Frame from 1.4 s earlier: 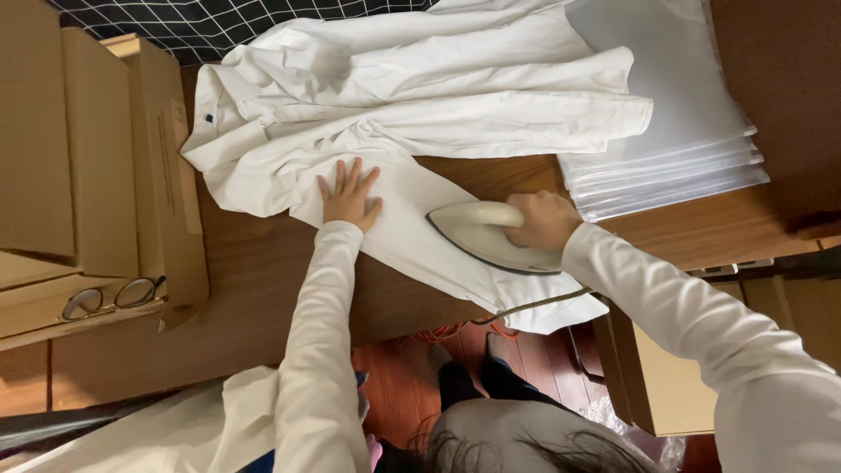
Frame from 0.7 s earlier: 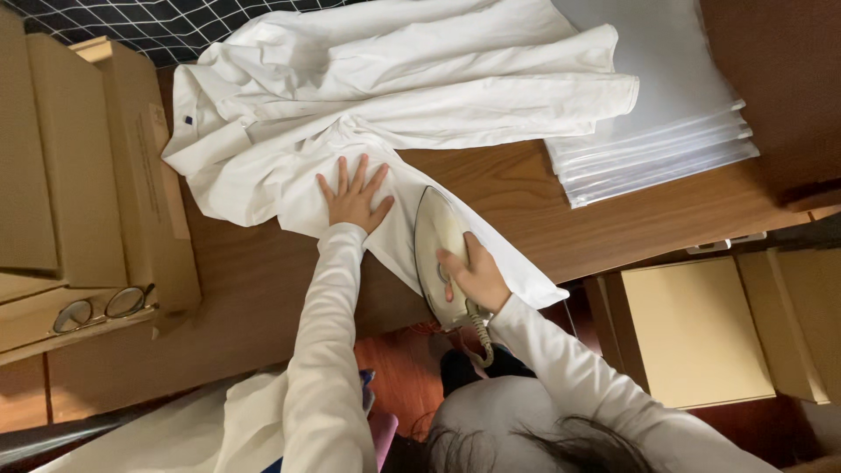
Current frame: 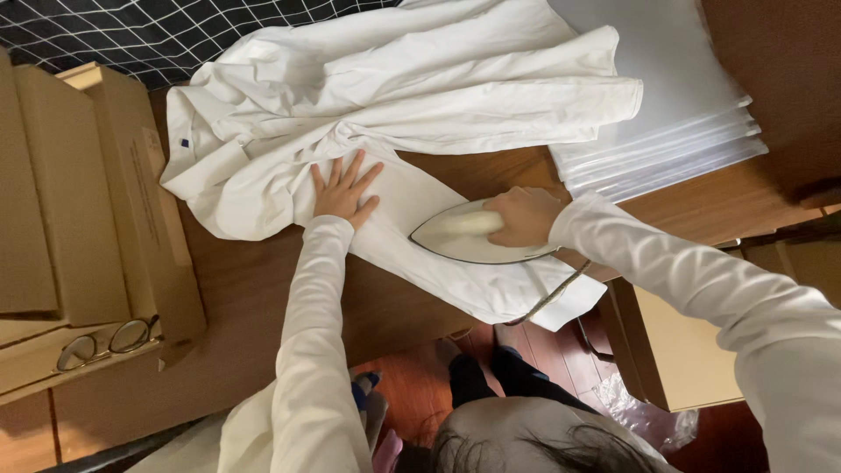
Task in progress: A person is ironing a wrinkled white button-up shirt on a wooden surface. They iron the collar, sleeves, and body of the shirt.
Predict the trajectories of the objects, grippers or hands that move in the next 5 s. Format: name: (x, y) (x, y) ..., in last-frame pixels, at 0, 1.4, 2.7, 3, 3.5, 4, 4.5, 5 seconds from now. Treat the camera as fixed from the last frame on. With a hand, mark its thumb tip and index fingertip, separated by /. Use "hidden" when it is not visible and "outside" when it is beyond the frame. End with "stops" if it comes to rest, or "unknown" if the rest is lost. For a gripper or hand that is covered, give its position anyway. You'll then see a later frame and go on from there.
cream corded clothes iron: (476, 233) (472, 250) (523, 253) (528, 264) (502, 232) (518, 264) (502, 234) (379, 252)
left hand: (377, 199)/(382, 167) (390, 218)/(385, 190) (388, 216)/(384, 186) (383, 211)/(378, 182) (416, 224)/(392, 193) (416, 224)/(397, 191) (441, 265)/(423, 244) (508, 337)/(495, 303)
right hand: (492, 238)/(485, 222) (494, 245)/(480, 227) (548, 242)/(546, 226) (547, 246)/(545, 231) (525, 224)/(522, 206) (542, 253)/(531, 239) (511, 232)/(522, 218) (372, 246)/(392, 227)

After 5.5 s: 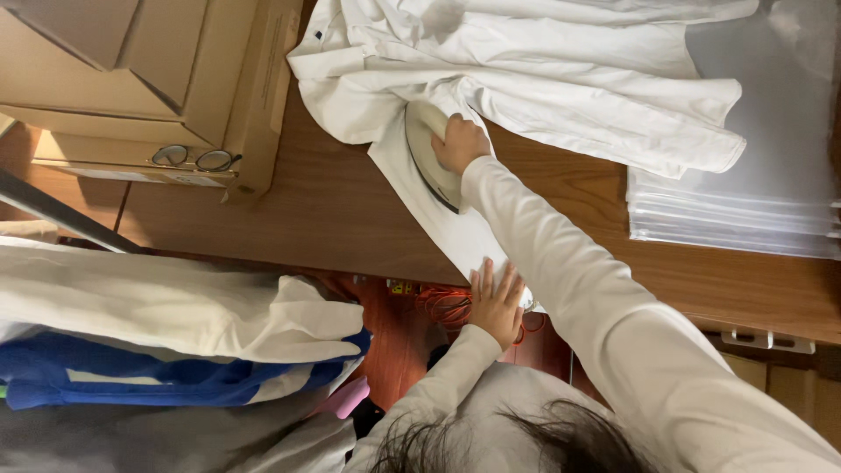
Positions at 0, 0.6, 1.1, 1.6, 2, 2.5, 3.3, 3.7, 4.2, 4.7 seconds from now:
cream corded clothes iron: (432, 152) (459, 181) (471, 185) (486, 187) (466, 181) (324, 195) (271, 196) (266, 193) stops
left hand: (520, 309)/(523, 275) (521, 308)/(525, 272) (528, 307)/(527, 286) (536, 230)/(504, 218) (479, 226)/(464, 216) (328, 222)/(320, 230) (277, 218)/(270, 223) (268, 213)/(246, 212) (367, 195)/(337, 184) (362, 140)/(349, 160)
right hand: (430, 139)/(454, 136) (457, 171)/(478, 174) (476, 181)/(488, 177) (492, 246)/(509, 236) (482, 270)/(483, 250) (504, 260)/(498, 241) (512, 249)/(502, 228) (520, 255)/(517, 239) (590, 298)/(629, 270) (567, 313)/(590, 304)

